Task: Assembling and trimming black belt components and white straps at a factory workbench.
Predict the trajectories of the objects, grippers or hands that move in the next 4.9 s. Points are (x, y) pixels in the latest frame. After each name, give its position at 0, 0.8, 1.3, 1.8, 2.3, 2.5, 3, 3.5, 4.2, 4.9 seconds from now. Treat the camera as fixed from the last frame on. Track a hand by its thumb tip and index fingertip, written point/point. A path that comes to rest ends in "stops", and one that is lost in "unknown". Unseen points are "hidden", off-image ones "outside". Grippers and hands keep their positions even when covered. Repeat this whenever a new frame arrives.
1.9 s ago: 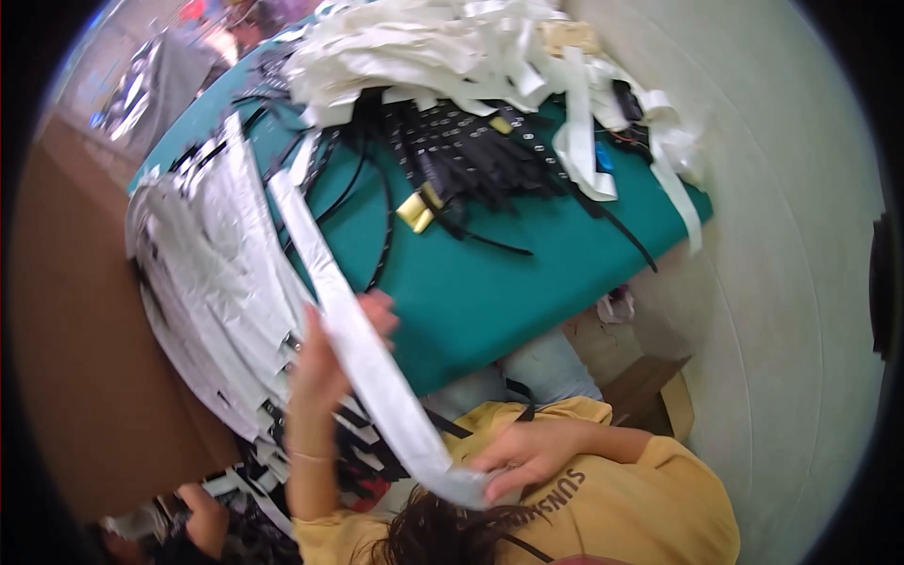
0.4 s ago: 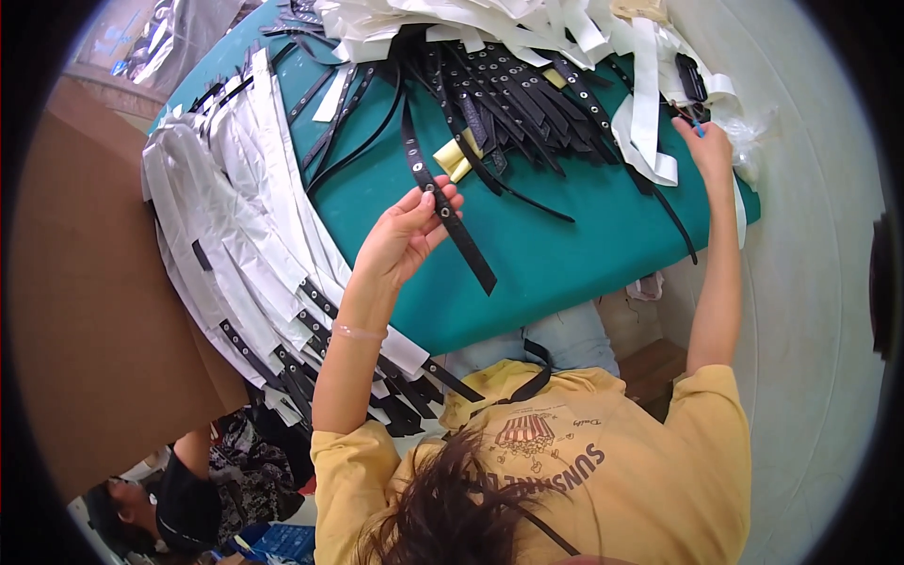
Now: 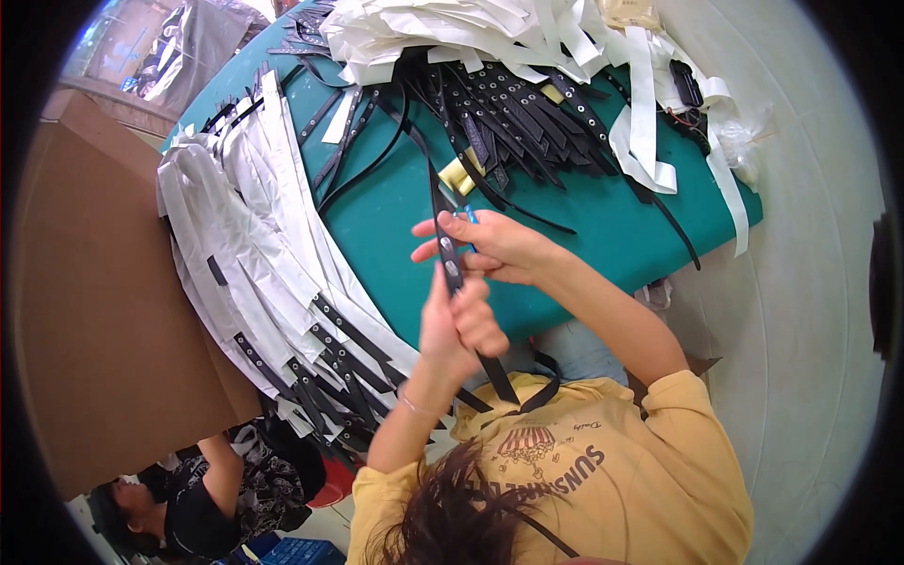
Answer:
blue thread snips: (463, 212) (679, 325) (635, 297) (661, 382) (734, 281) (716, 290) (492, 339) (576, 230) (540, 266) (542, 266)
black eyelet strap: (431, 169) (514, 301) (520, 251) (617, 397) (565, 314) (559, 320) (473, 371) (517, 347) (531, 322) (534, 318)
left hand: (441, 266)/(457, 314) (394, 277)/(396, 256) (352, 406)/(372, 366) (509, 341)/(582, 334) (327, 277)/(352, 265) (362, 312)/(406, 299) (383, 301)/(475, 272) (482, 273)/(498, 273) (496, 270)/(508, 258) (497, 274)/(509, 262)
right hand: (450, 211)/(431, 230) (662, 322)/(660, 342) (613, 319)/(613, 336) (643, 419)/(635, 425) (724, 294)/(732, 303) (700, 295)/(707, 306) (464, 335)/(462, 303) (534, 238)/(543, 246) (531, 279)/(527, 250) (535, 276)/(530, 251)

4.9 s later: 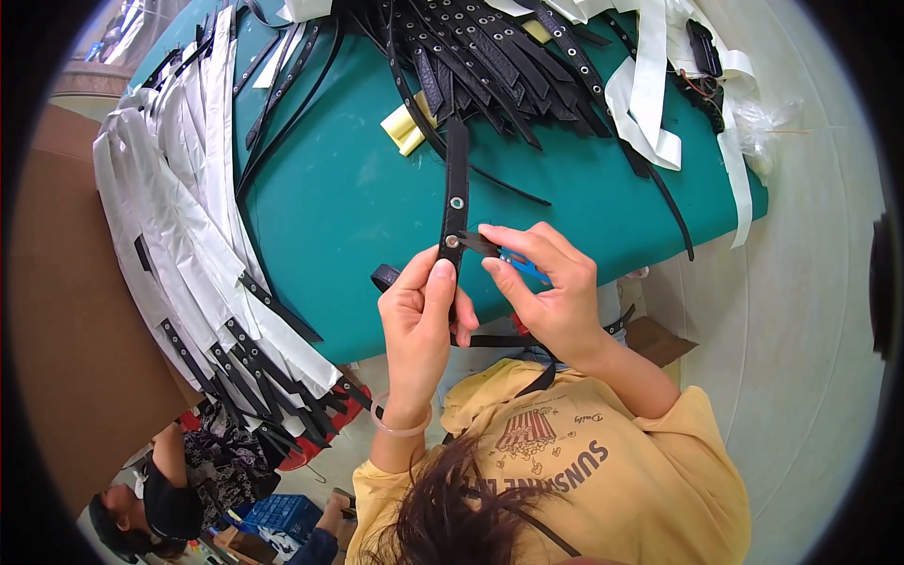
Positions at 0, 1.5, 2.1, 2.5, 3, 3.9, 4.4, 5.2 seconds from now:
blue thread snips: (506, 257) (549, 240) (554, 233) (554, 266) (539, 264) (561, 257) (573, 237) (540, 265)
black eyelet strap: (486, 340) (510, 363) (505, 356) (500, 359) (512, 354) (527, 347) (522, 354) (524, 354)
left hand: (444, 263)/(463, 243) (498, 297)/(494, 291) (480, 272)/(495, 269) (473, 267)/(494, 244) (482, 284)/(504, 258) (496, 296)/(517, 281) (503, 265)/(524, 283) (482, 277)/(520, 270)
right hand: (496, 265)/(492, 232) (508, 245)/(519, 229) (522, 239)/(532, 248) (542, 280)/(545, 251) (528, 277)/(542, 248) (514, 249)/(525, 254) (537, 226)/(541, 243) (537, 280)/(540, 252)

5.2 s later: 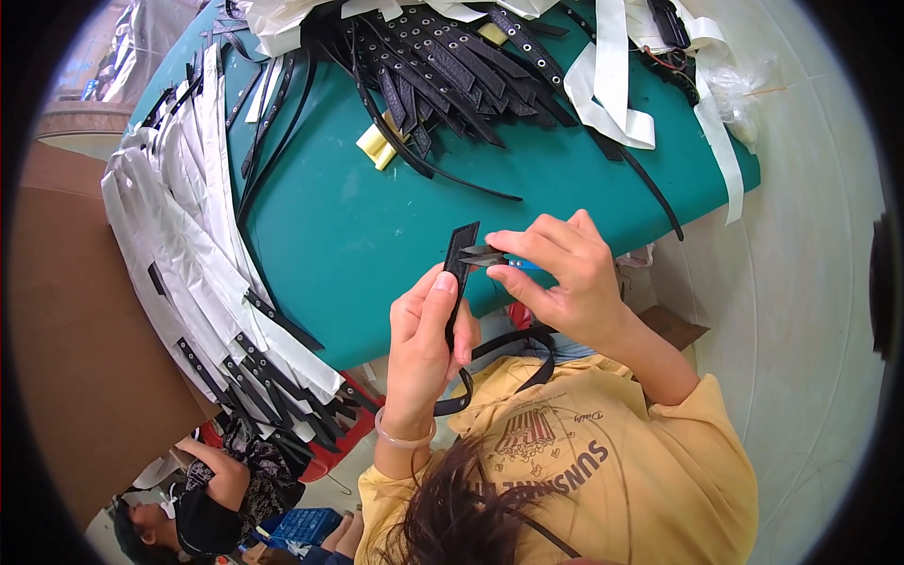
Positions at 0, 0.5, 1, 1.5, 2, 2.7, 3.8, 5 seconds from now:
blue thread snips: (501, 258) (530, 248) (533, 241) (522, 227) (490, 266) (518, 244) (554, 239) (518, 257)
left hand: (443, 275)/(482, 266) (452, 278)/(490, 271) (441, 273)/(480, 291) (443, 276)/(437, 230) (447, 284)/(471, 245) (456, 295)/(469, 254) (458, 316)/(459, 257) (443, 290)/(464, 267)
right hand: (501, 274)/(499, 246) (490, 252)/(495, 247) (482, 255)/(495, 248) (525, 238)/(514, 208) (486, 280)/(489, 249) (500, 254)/(507, 232) (512, 222)/(517, 208) (507, 276)/(517, 234)

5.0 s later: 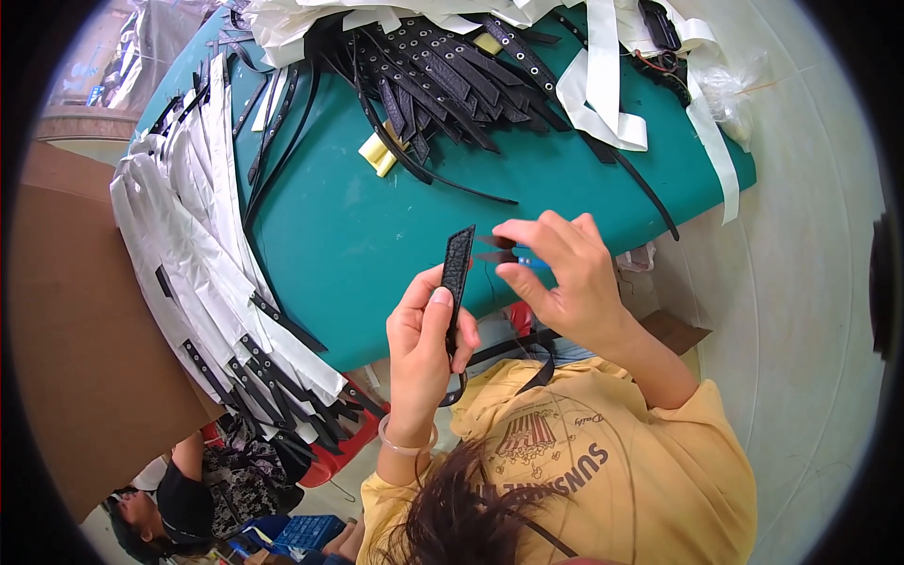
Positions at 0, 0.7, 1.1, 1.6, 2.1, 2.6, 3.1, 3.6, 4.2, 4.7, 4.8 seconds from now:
blue thread snips: (511, 254) (519, 215) (476, 315) (585, 352) (468, 189) (566, 259) (542, 251) (598, 317) (527, 412) (710, 353) (697, 343)
black eyelet strap: (494, 350) (494, 351) (477, 366) (497, 382) (507, 362) (498, 362) stops
black eyelet strap: hidden hidden hidden (368, 110) (364, 112) (340, 145) (315, 309) (411, 427) (431, 359) (478, 370) (478, 344)
left hand: (440, 287)/(460, 266) (441, 286)/(469, 263) (383, 327)/(392, 282) (342, 439)/(340, 441) (400, 399)/(425, 395) (341, 197)/(351, 173) (275, 290)/(278, 314) (302, 339)/(306, 359) (306, 230)/(338, 203) (312, 259)/(327, 239) (322, 276)/(323, 255)
right hand: (501, 273)/(510, 232) (524, 227)/(511, 219) (454, 330)/(441, 327) (584, 379)/(583, 355) (447, 220)/(456, 220) (532, 281)/(534, 273) (503, 281)/(495, 260) (559, 337)/(543, 335) (510, 440)/(521, 444) (703, 367)/(704, 364) (687, 356)/(688, 352)

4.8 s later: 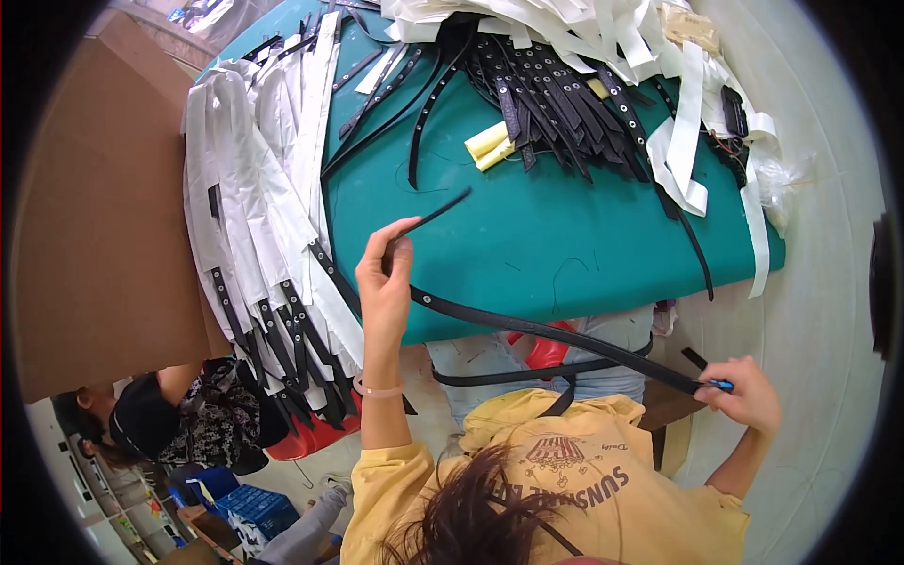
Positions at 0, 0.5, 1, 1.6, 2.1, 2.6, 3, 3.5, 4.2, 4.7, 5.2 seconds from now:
blue thread snips: (716, 384) (574, 246) (551, 278) (542, 298) (565, 287) (584, 277) (558, 288) (562, 294) (575, 237) (552, 287) (556, 291)
black eyelet strap: (554, 333) (526, 333) (528, 349) (528, 351) (533, 346) (546, 336) (541, 334) (538, 334) (550, 334) (534, 336) (545, 336)
left hand: (408, 241)/(417, 221) (455, 290)/(451, 286) (482, 297)/(503, 282) (487, 310)/(512, 294) (487, 310)/(514, 297) (493, 296)/(505, 303) (495, 306)/(509, 287) (491, 308)/(507, 289) (491, 302)/(516, 285) (483, 305)/(500, 286) (486, 305)/(509, 289)
right hand: (705, 395)/(707, 391) (543, 264)/(541, 243) (548, 293)/(552, 262) (540, 310)/(543, 288) (550, 289)/(551, 269) (571, 286)/(578, 258) (555, 299)/(557, 273) (557, 304)/(558, 284) (571, 258)/(563, 248) (547, 303)/(556, 276) (550, 299)/(556, 284)

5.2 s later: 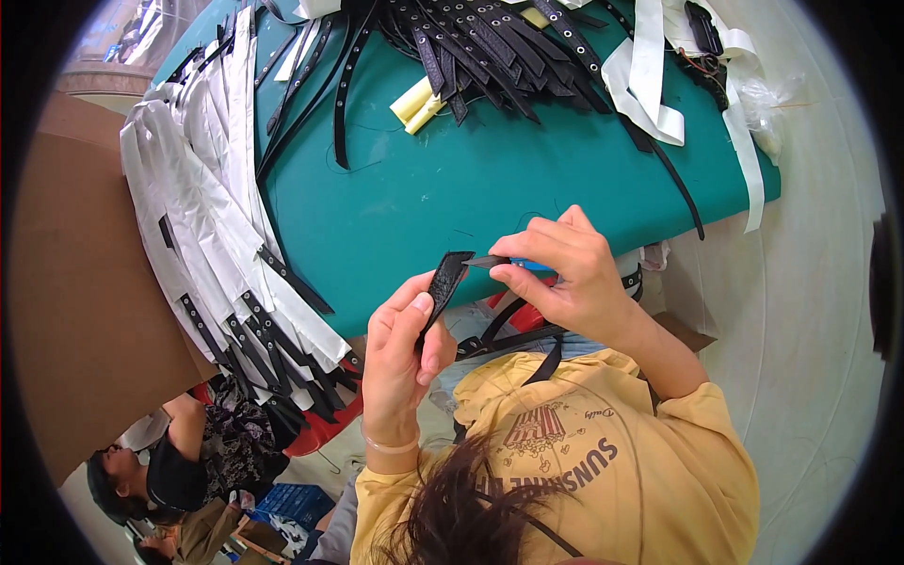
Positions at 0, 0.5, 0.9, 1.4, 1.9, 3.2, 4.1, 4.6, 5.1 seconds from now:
blue thread snips: (508, 263) (560, 153) (499, 171) (495, 258) (516, 250) (501, 275) (531, 246) (636, 316) (326, 129)
black eyelet strap: (503, 316) (515, 310) (521, 310) (503, 335) (502, 332) (495, 315) (491, 319) (501, 354) (513, 322)
left hand: (425, 294)/(454, 267) (446, 298)/(476, 286) (438, 282)/(436, 254) (432, 293)/(456, 259) (426, 297)/(455, 265) (442, 296)/(467, 267) (417, 298)/(452, 281) (318, 394)/(314, 393) (389, 367)/(394, 359)
right hand: (502, 273)/(506, 254) (502, 172)/(502, 175) (509, 204)/(497, 178) (494, 271)/(497, 241) (518, 264)/(519, 231) (503, 289)/(506, 253) (502, 267)/(497, 256) (629, 338)/(632, 331) (310, 152)/(340, 138)

